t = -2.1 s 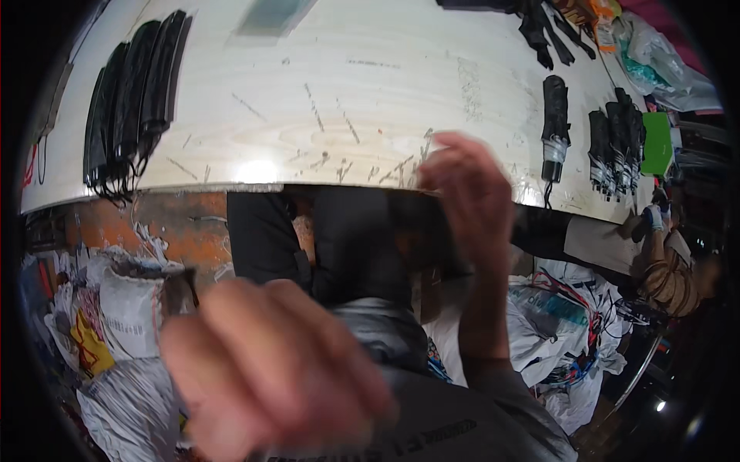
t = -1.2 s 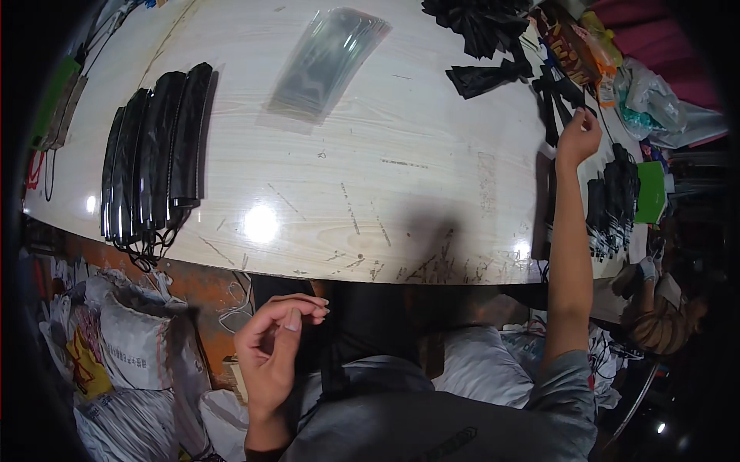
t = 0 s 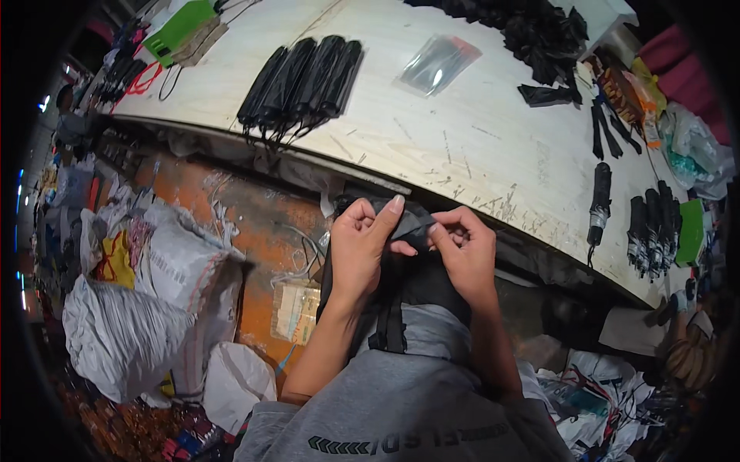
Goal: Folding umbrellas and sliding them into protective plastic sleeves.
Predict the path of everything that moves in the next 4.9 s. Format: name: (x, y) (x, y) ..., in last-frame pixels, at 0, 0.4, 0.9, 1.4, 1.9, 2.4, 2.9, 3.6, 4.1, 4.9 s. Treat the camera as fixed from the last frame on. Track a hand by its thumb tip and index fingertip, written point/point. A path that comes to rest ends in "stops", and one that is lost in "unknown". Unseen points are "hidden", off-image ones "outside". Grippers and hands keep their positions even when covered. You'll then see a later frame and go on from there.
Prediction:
black folded umbrella: (599, 202) (599, 202) (568, 181) (528, 185) (388, 208) (387, 195) (359, 194) (363, 168) (477, 167) (481, 168)
black fabric umbrella cover: (407, 225) (387, 133) (363, 183) (300, 95) (318, 109) (347, 77) (373, 121) (390, 119) (489, 123) (491, 121)
clear plastic sleeve: hidden hidden hidden hidden hidden hidden hidden hidden (434, 59) (423, 70)
left hand: (391, 204)/(378, 226) (381, 201)/(367, 193) (399, 196)/(403, 193) (338, 131)/(336, 118) (292, 130)/(304, 123) (359, 198)/(355, 141) (363, 215)/(382, 184) (382, 191)/(396, 192) (392, 87)/(384, 94) (379, 79)/(379, 81)
right hand: (438, 229)/(437, 219) (583, 207)/(601, 198) (539, 203)/(553, 201) (511, 244)/(525, 232) (436, 286)/(445, 242) (430, 296)/(424, 271) (395, 276)/(384, 275) (397, 234)/(400, 216) (460, 222)/(461, 224) (470, 219)/(469, 222)

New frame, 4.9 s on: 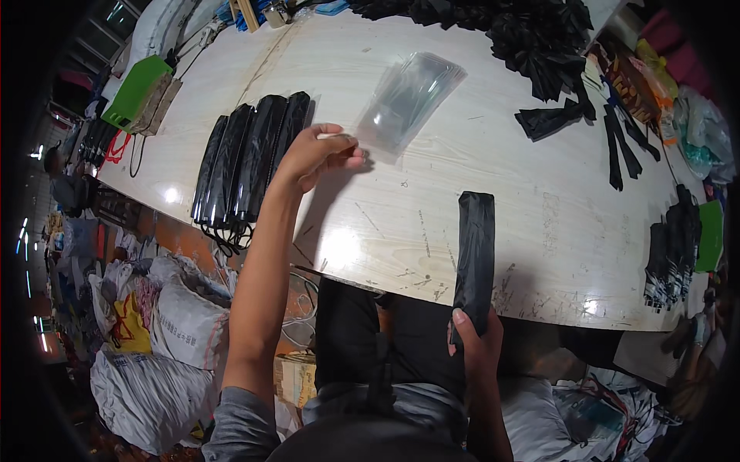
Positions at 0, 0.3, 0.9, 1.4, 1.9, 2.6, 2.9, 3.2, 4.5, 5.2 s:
black folded umbrella: (474, 263) (474, 264) (448, 319) (440, 312) (395, 320) (355, 286) (305, 206) (234, 156) (248, 163) (248, 163)
black fabric umbrella cover: (474, 261) (474, 262) (448, 319) (440, 312) (395, 320) (355, 286) (305, 206) (234, 156) (248, 163) (248, 163)
clear plastic sleeve: (399, 115) (398, 166) (370, 201) (376, 228) (363, 257) (351, 277) (305, 200) (234, 152) (248, 160) (248, 160)
black fabric umbrella cover: hidden hidden hidden hidden hidden hidden hidden hidden (552, 122) (587, 120)
left hand: (345, 139)/(346, 140) (355, 194)/(369, 189) (342, 210)/(355, 186) (349, 267)/(352, 231) (373, 334)/(383, 293) (389, 329)/(390, 295) (323, 264)/(294, 223) (245, 185)/(228, 158) (341, 287)/(345, 269) (380, 311)/(385, 284)
right hand: (461, 316)/(461, 316) (461, 314)/(462, 314) (454, 385)/(482, 346) (442, 381)/(470, 342) unknown

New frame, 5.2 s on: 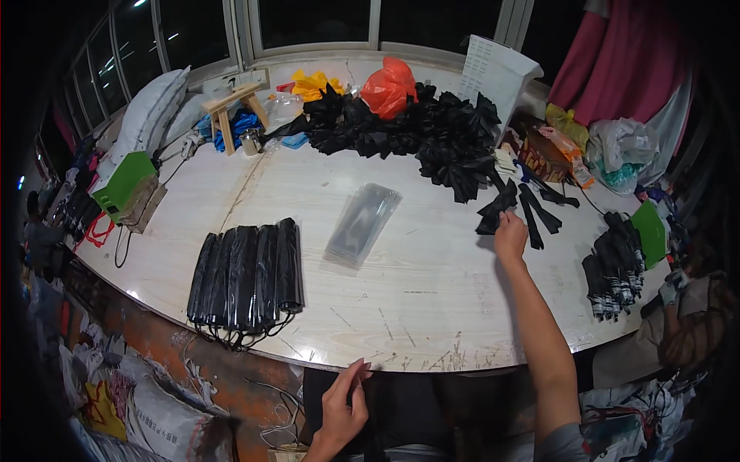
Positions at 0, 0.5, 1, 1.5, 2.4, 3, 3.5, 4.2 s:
black folded umbrella: hidden hidden hidden (543, 301) (538, 300) (519, 398) outside (458, 459)
black fabric umbrella cover: (499, 206) (473, 214) (367, 379) (369, 373) (379, 369) (394, 345) (421, 346) (409, 371)
left hand: (361, 385)/(362, 362) (371, 398)/(370, 379) (369, 396)/(372, 393) (370, 402)/(370, 391) (369, 398)/(371, 394) (381, 366)/(380, 349) (404, 355)/(413, 340) (400, 418)/(424, 383)
right hand: (500, 217)/(504, 220) (480, 245)/(481, 238) (398, 398)/(398, 393) (392, 403)/(392, 399) (521, 326)/(537, 316) (467, 422)/(473, 415) outside/(463, 461) outside

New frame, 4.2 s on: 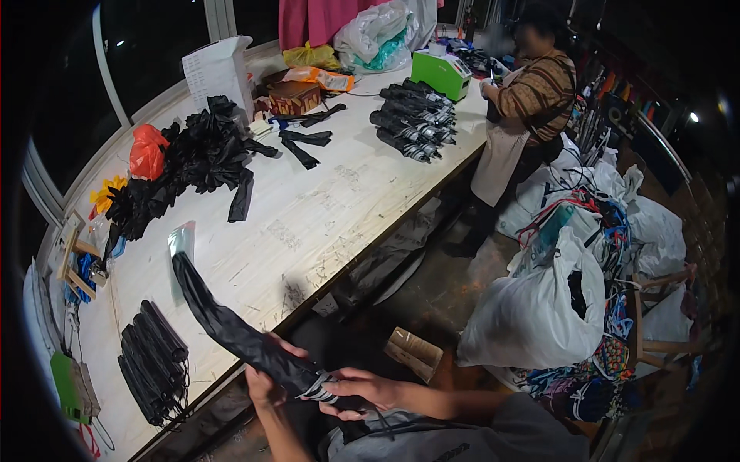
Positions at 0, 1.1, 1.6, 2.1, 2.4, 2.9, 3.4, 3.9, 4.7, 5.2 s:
black folded umbrella: (283, 367) (239, 332) (269, 319) (267, 312) (266, 314) (280, 309) (278, 354) (285, 354) (253, 350) (247, 366)
black fabric umbrella cover: (237, 329) (249, 335) (279, 321) (277, 315) (275, 316) (289, 308) (288, 353) (292, 353) (259, 350) (252, 366)
clear plastic sleeve: hidden (175, 268) (181, 263) (176, 268) (172, 277) (175, 309) (194, 317) (203, 329) (208, 324) (217, 355)
left hand: (258, 367)/(266, 331) (270, 347)/(277, 345) (174, 294)/(175, 305) (176, 294)/(171, 300) (175, 296)/(175, 295) (180, 320)/(187, 310) (183, 321)/(186, 312) (224, 351)/(212, 334) (275, 369)/(263, 339) (241, 350)/(237, 338)
right hand: (331, 386)/(320, 401) (296, 359)/(294, 349) (308, 359)/(312, 359) (304, 352)/(309, 353) (305, 352)/(310, 352) (320, 352)/(325, 342) (339, 377)/(330, 354) (343, 378)/(338, 361) (327, 389)/(319, 380) (330, 396)/(311, 374)

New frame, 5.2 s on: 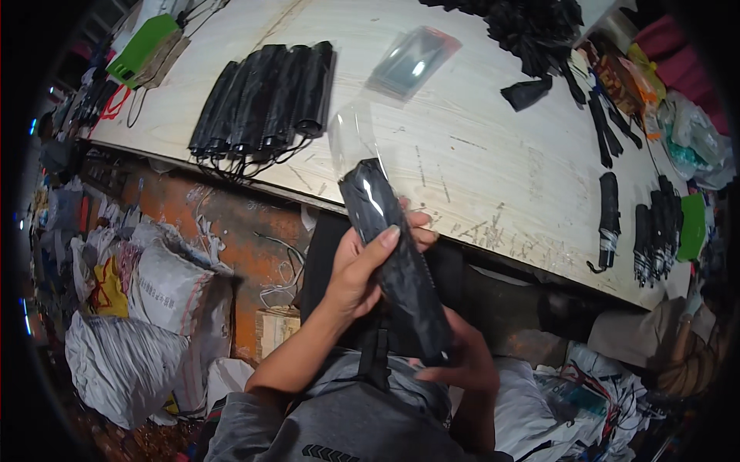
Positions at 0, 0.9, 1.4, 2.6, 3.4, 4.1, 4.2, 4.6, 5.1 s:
black folded umbrella: (397, 260) (232, 87) (249, 87) (249, 87) (249, 87) hidden hidden hidden hidden
black fabric umbrella cover: (397, 260) (232, 87) (249, 87) (249, 87) (249, 87) hidden hidden hidden hidden
clear plastic sleeve: (372, 202) (233, 83) (250, 85) (250, 85) (250, 85) hidden hidden hidden hidden
black folded umbrella: (608, 219) (608, 219) (608, 219) (608, 219) (608, 219) (606, 212) (605, 212) (515, 244) (424, 265)
black fabric umbrella cover: (526, 94) (526, 94) (526, 94) (480, 153) (464, 219) (456, 214) (459, 205) (422, 185) (410, 159)
left hand: (408, 234)/(411, 209) (240, 108)/(228, 86) (263, 122)/(261, 99) (436, 211)/(439, 208) (438, 243)/(442, 245) (419, 248)/(422, 240) (421, 243)/(425, 233) (388, 213)/(392, 193) (374, 176)/(383, 174)
right hand: (414, 355)/(421, 314) (410, 305)/(414, 284) (406, 294)/(410, 276) (481, 211)/(489, 205) (464, 283)/(471, 272) (604, 240)/(625, 244) (592, 240)/(609, 239) (494, 294)/(509, 281) (442, 344)/(461, 306)

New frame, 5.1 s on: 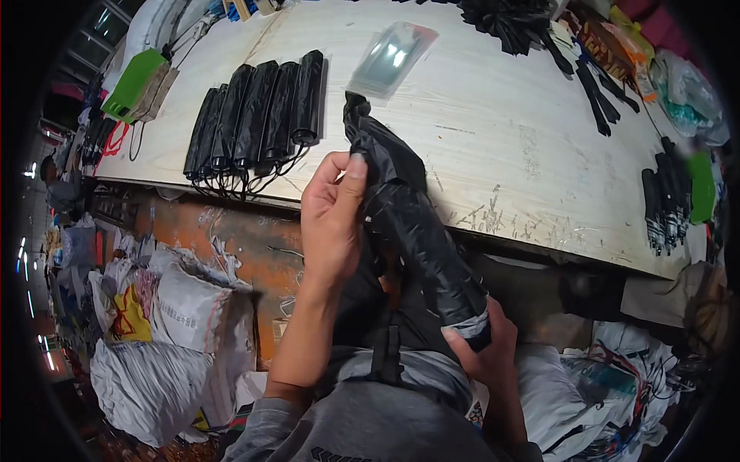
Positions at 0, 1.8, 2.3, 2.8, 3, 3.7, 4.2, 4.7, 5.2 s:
black folded umbrella: (428, 256) (449, 225) (467, 220) (477, 231) (456, 264) (462, 266) (407, 268) (260, 95) (270, 98)
black fabric umbrella cover: (384, 150) (449, 218) (467, 214) (476, 228) (455, 262) (460, 267) (404, 269) (260, 95) (270, 98)
clear plastic sleeve: (393, 60) (394, 61) (383, 59) (384, 109) (362, 121) (370, 169) (369, 210) (260, 91) (271, 96)
left hand: (357, 172)/(366, 170) (361, 74)/(352, 83) (350, 69)/(341, 72) (373, 129)/(388, 123) (363, 128)/(378, 119) (386, 230)/(387, 181) (393, 250)/(397, 210) (270, 140)/(241, 107) (266, 141)/(267, 112)
right hand: (452, 334)/(468, 294) (443, 279)/(445, 276) (456, 279)/(459, 271) (463, 300)/(477, 282) (465, 329)/(487, 297) (461, 340)/(487, 307) (435, 356)/(439, 317) (428, 302)/(432, 274) (475, 255)/(472, 240)

